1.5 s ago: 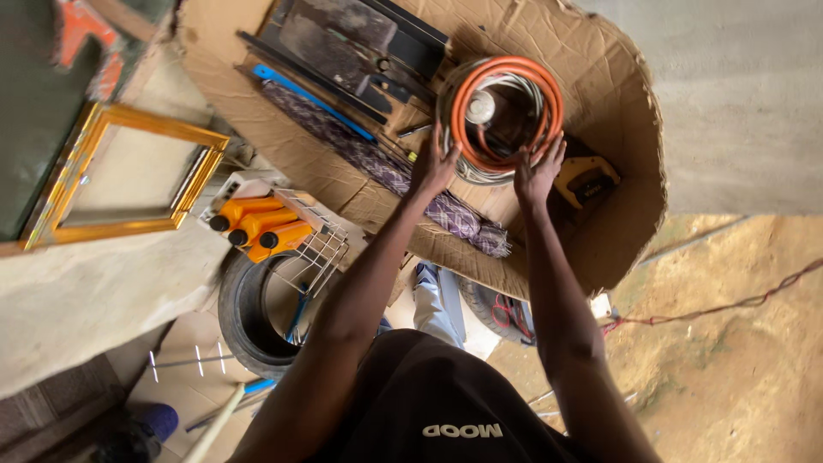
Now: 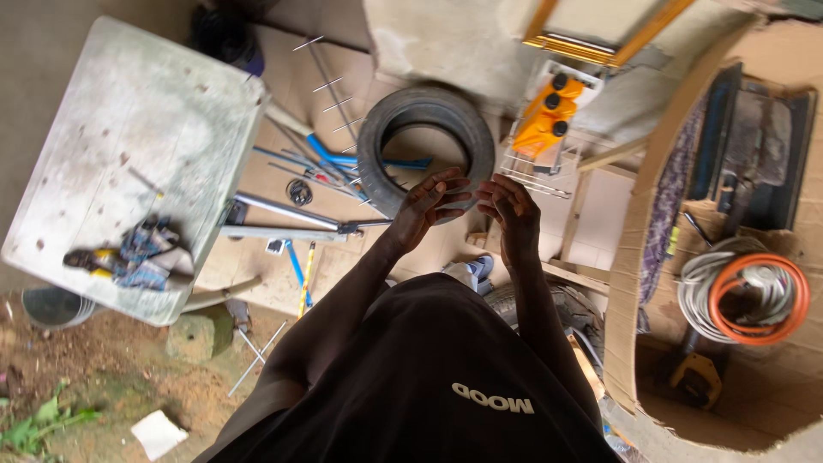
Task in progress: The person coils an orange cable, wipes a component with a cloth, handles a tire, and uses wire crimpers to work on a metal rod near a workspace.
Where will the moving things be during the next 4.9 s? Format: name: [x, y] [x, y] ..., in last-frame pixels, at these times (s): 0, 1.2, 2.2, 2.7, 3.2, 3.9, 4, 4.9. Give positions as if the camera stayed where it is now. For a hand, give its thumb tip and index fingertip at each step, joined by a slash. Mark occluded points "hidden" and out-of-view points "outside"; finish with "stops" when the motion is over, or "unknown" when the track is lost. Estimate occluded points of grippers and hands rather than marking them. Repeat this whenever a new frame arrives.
black rubber tire: [426, 152] [426, 152] [426, 152] [426, 152] [426, 152] [426, 152] [426, 152] [417, 108]
left hand: [439, 185]/[457, 171] [346, 65]/[360, 56] [383, 39]/[417, 41] [319, 79]/[349, 77] [298, 103]/[326, 105] [330, 116]/[349, 125] [340, 125]/[355, 133] [370, 171]/[380, 184]
right hand: [499, 195]/[495, 177] [369, 74]/[358, 64] [423, 43]/[419, 34] [372, 73]/[368, 67] [343, 102]/[344, 97] [383, 126]/[385, 123] [387, 129]/[389, 128] [391, 149]/[402, 161]

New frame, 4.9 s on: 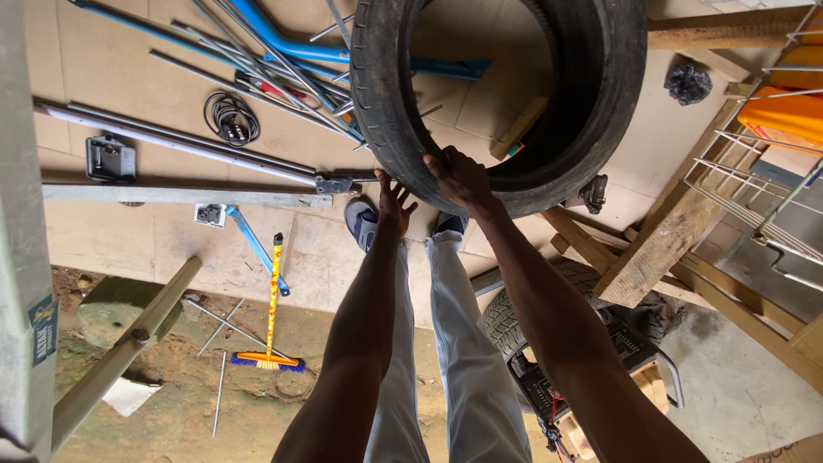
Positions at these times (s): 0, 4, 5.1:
black rubber tire: [499, 84] outside outside
left hand: [375, 175]/[389, 173] outside [82, 445]/[75, 434]
right hand: [426, 157]/[444, 164] outside [85, 432]/[52, 405]

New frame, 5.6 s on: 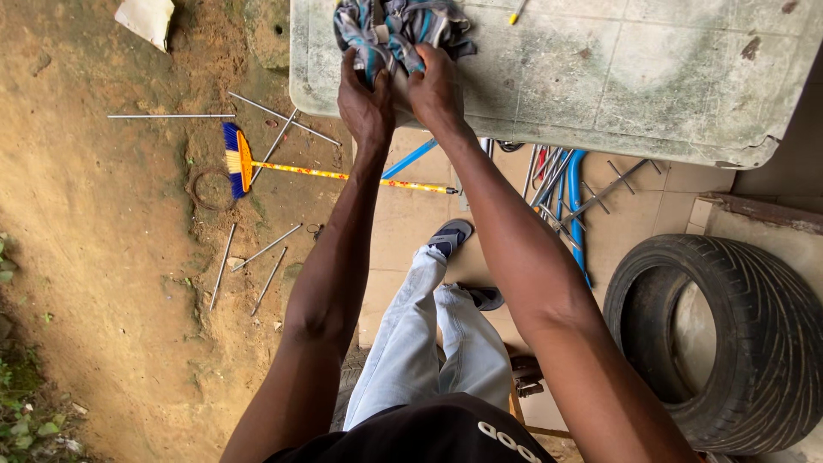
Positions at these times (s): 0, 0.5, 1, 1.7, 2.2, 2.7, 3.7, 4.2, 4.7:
black rubber tire: [718, 342] [718, 342] [718, 342] [698, 340] [698, 343] [710, 353] [715, 351] [734, 369] [755, 381]
grey and blue striped cloth: [400, 36] [454, 157] [687, 337] [713, 423] [750, 319] [713, 422] [672, 401] [685, 405] [730, 335]
left hand: [385, 75]/[353, 55] [457, 170]/[447, 150] [696, 399]/[756, 378] [723, 387]/[779, 366] [705, 367]/[756, 347] [717, 373]/[780, 356] [743, 372]/[790, 359] [756, 397]/[798, 381] [791, 393]/[822, 372]
right hand: [414, 64]/[417, 37] [524, 192]/[506, 170] [695, 378]/[694, 359] [723, 421]/[731, 444] [774, 336]/[806, 338] [727, 436]/[746, 449] [677, 423]/[685, 420] [695, 425]/[709, 437] [780, 401]/[787, 390]

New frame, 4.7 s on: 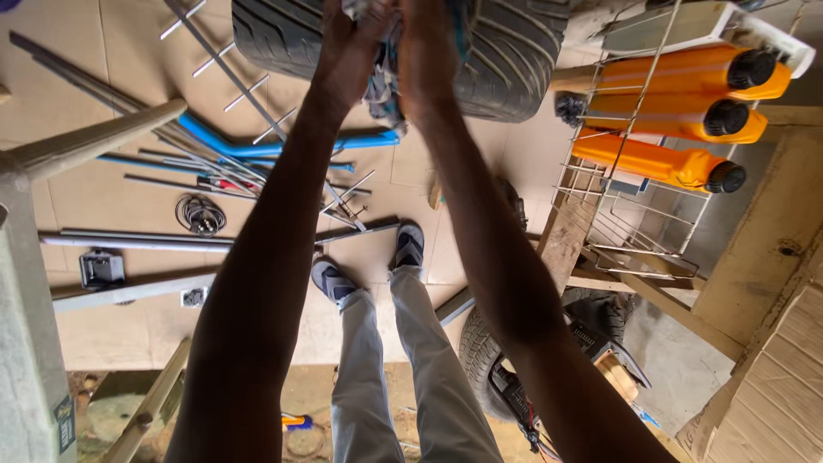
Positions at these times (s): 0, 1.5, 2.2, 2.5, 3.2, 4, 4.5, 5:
black rubber tire: [399, 54] [453, 7] [484, 53] [492, 70] [499, 59] [466, 62] [451, 97] [464, 123]
grey and blue striped cloth: [396, 54] outside [403, 97] [479, 130] [508, 40] [548, 43] [528, 86] [478, 149]
left hand: [399, 2]/outside outside [385, 85]/[408, 72] [473, 136]/[472, 111] [472, 52]/outside [391, 116]/[336, 64] [392, 134]/[340, 79] [400, 181]/[354, 126]
right hand: outside outside [533, 30]/[578, 0] [534, 45]/[580, 12] [488, 84]/[504, 22] [567, 36]/[596, 1] [496, 121]/[525, 83] [468, 194]/[472, 156]

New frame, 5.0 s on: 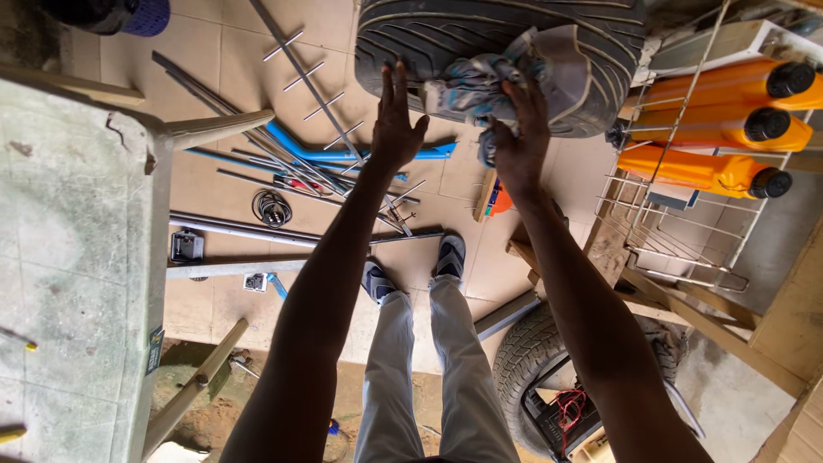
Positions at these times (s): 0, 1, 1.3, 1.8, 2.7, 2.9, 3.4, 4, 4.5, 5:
black rubber tire: [499, 62] [450, 61] [450, 61] [450, 61] [450, 61] [450, 61] [450, 61] [450, 61] [450, 61] hidden
grey and blue striped cloth: [508, 85] [407, 282] [387, 338] [222, 382] [200, 294] [195, 294] [196, 246] stops
left hand: [430, 118]/[398, 62] [398, 297]/[378, 268] [340, 337]/[347, 303] [214, 425]/[216, 387] [182, 354]/[197, 345] [184, 362]/[199, 355] [236, 379]/[245, 366] [359, 391]/[361, 379] outside/[377, 457] outside
right hand: [498, 122]/[508, 85] [417, 282]/[405, 272] [388, 337]/[367, 325] [199, 353]/[185, 349] [189, 280]/[167, 268] [186, 275]/[165, 264] [202, 266]/[176, 248] [339, 328]/[330, 312] [344, 455]/[341, 442] outside

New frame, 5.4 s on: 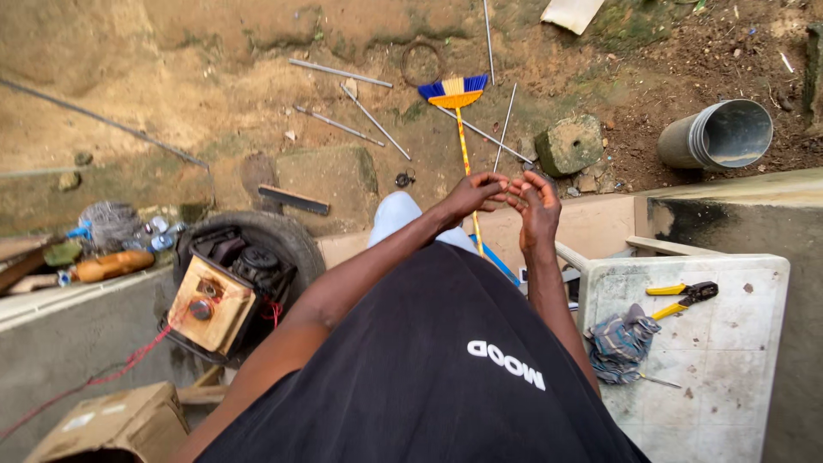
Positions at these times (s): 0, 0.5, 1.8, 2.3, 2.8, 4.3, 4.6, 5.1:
thin silver metal rod: [375, 122] [375, 122] [375, 122] [375, 122] [335, 104] outside outside outside
left hand: [501, 185]/[506, 183] [492, 103]/[499, 102] [316, 59]/[319, 66] [330, 95]/[330, 100] [341, 107]/[341, 115] outside outside outside
right hand: [526, 189]/[525, 178] [511, 108]/[511, 99] [338, 56]/[335, 57] [348, 103]/[348, 103] [345, 113]/[349, 115] outside outside outside

